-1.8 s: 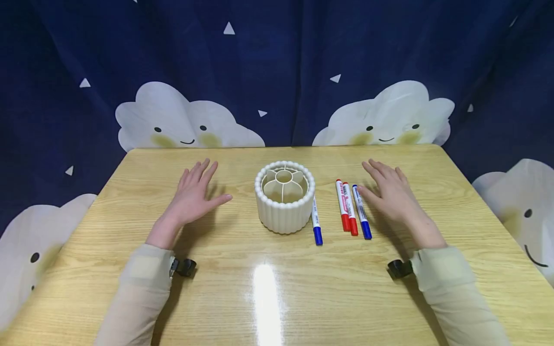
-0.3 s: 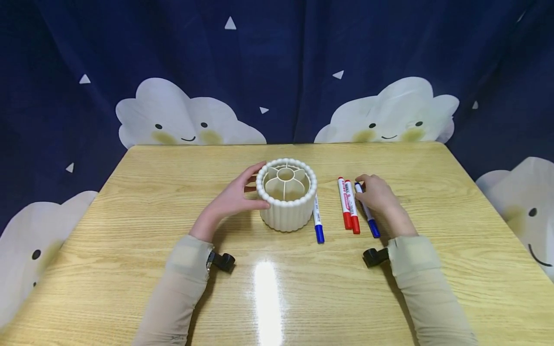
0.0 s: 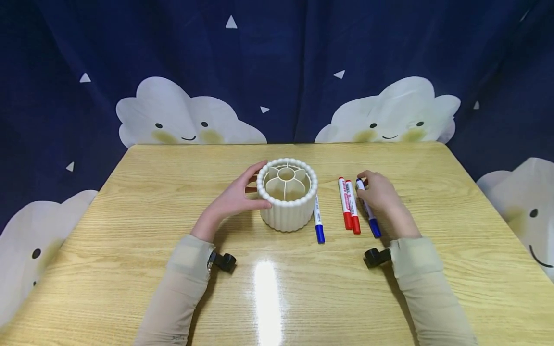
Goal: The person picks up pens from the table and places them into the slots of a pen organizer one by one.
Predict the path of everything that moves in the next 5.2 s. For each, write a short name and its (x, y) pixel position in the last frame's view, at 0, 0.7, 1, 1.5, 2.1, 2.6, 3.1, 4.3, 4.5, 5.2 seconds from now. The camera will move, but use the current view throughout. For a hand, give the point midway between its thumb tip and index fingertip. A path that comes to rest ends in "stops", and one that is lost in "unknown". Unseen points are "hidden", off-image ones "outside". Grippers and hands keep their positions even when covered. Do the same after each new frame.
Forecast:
white marker with blue cap: (369, 209) (359, 190) (354, 184) (343, 170) (330, 157) (322, 143) (314, 131) (284, 149) (283, 154) (283, 162)
right hand: (361, 182) (353, 162) (350, 156) (343, 143) (334, 129) (330, 116) (324, 105) (288, 123) (287, 128) (284, 148)

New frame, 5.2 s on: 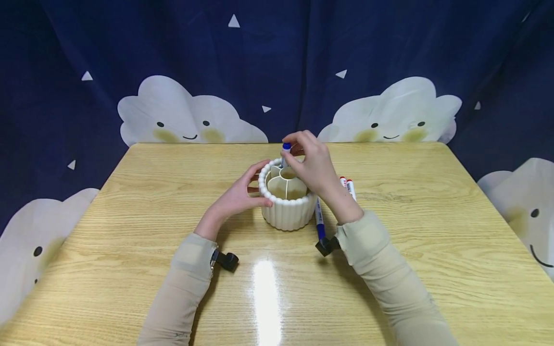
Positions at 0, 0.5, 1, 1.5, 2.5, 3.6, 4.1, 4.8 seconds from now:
white marker with red cap: (352, 191) (352, 191) (352, 191) (352, 191) (352, 191) (357, 208) (359, 202) (357, 189)
right hand: (286, 147) (284, 156) (288, 155) (324, 154) (352, 175) (354, 183) (358, 174) (354, 162)

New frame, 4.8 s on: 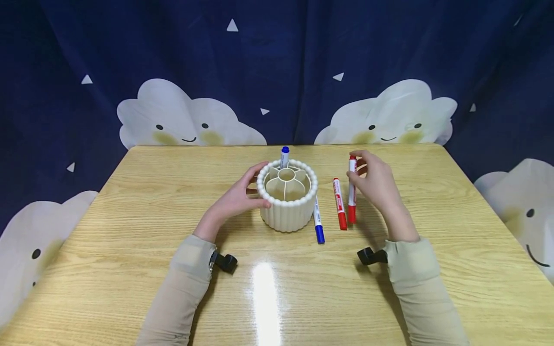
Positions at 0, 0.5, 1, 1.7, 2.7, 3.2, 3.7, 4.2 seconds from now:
white marker with red cap: (352, 190) (344, 176) (332, 155) (315, 139) (299, 160) stops
right hand: (351, 164) (346, 149) (335, 128) (320, 112) (301, 140) (297, 152) (298, 157) (301, 157)

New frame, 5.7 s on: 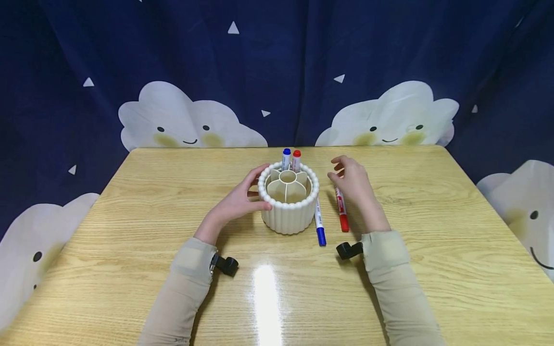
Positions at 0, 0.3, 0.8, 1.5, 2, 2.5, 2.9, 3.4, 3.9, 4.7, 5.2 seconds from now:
white marker with red cap: (342, 207) (342, 207) (341, 206) (342, 203) (342, 194) (339, 184) (337, 178) (336, 164) (329, 154) (314, 169) (309, 178)
right hand: (333, 167) (334, 174) (338, 182) (340, 177) (338, 168) (336, 158) (337, 152) (343, 137) (339, 129) (322, 146) (312, 159)

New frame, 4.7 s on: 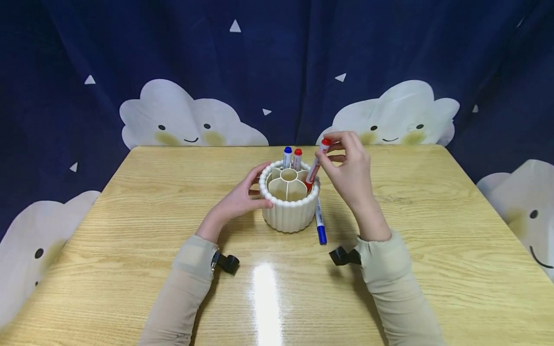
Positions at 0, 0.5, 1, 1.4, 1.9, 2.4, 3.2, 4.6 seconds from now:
white marker with red cap: (315, 168) (310, 176) stops
right hand: (323, 145) (313, 158) (311, 163) (328, 155) (326, 174) (319, 185) (321, 191) (329, 186)

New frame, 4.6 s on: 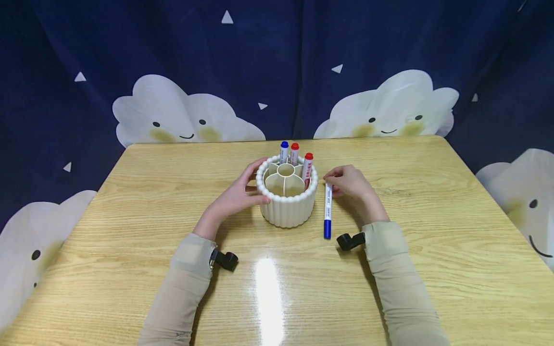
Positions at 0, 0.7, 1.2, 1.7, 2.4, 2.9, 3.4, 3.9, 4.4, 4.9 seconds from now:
white marker with blue cap: (328, 210) (321, 209) (328, 212) (333, 208) (334, 195) (333, 188) (326, 182) (318, 165) (306, 156) (298, 171)
right hand: (327, 180) (324, 182) (320, 187) (325, 183) (330, 166) (330, 158) (328, 149) (328, 131) (320, 127) (308, 147)

